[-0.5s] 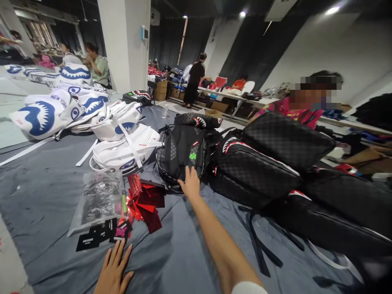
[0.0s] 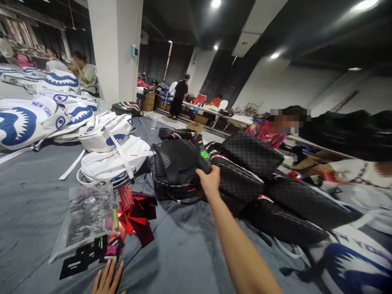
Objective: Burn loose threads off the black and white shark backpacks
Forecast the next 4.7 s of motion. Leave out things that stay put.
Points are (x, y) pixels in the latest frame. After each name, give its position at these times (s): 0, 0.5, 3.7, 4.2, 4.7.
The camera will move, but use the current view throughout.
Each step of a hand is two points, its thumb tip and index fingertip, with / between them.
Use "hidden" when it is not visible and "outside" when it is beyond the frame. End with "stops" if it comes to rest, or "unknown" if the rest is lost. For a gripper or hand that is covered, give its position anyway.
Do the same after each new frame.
black checkered backpack with green patch: (179, 169) hidden hidden outside outside

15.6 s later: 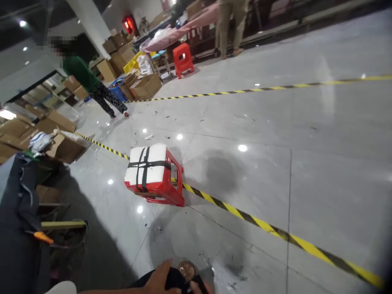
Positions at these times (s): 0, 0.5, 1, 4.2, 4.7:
left hand: outside/(178, 266) (170, 244)/(171, 241) unknown

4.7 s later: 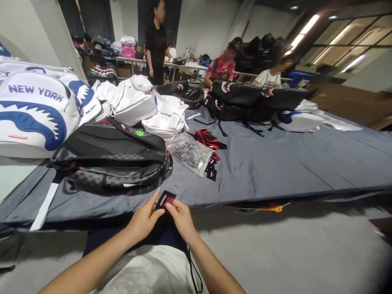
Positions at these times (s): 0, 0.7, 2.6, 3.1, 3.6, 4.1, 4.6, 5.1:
black checkered backpack with green patch: (113, 158) (113, 178) hidden hidden (116, 179) (110, 187) (110, 191) (96, 196)
green lighter: hidden hidden hidden hidden (209, 175) (214, 176) (181, 181) (166, 215)
left hand: (160, 205)/(160, 190) (130, 222)/(139, 197) unknown
right hand: (168, 201)/(164, 201) (196, 159)/(196, 162) (199, 155)/(197, 151) unknown

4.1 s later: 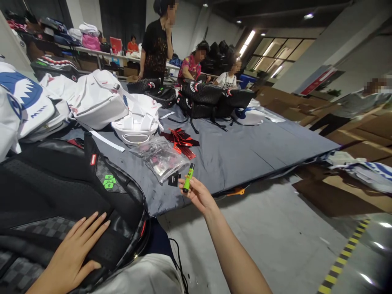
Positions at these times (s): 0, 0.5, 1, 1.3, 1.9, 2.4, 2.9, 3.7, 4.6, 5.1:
black checkered backpack with green patch: (70, 212) (67, 221) (40, 239) (53, 234) (49, 222) (68, 163) stops
green lighter: (189, 178) (157, 192) (142, 234) (166, 213) (153, 216) (141, 199) (125, 261) outside (163, 282) outside
grey tablecloth: (211, 167) (211, 167) (211, 167) (211, 167) (211, 167) (211, 167) (156, 199) (161, 203) (165, 204) (175, 209)
left hand: (103, 261)/(109, 224) (99, 270)/(108, 234) (117, 227)/(123, 230) (91, 213)/(100, 202) unknown
right hand: (188, 180)/(185, 178) (162, 200)/(159, 192) (142, 241)/(138, 240) (165, 217)/(165, 213) (140, 216)/(139, 201) (128, 200)/(124, 193) (129, 260)/(119, 250) outside (168, 276)/(160, 276) outside

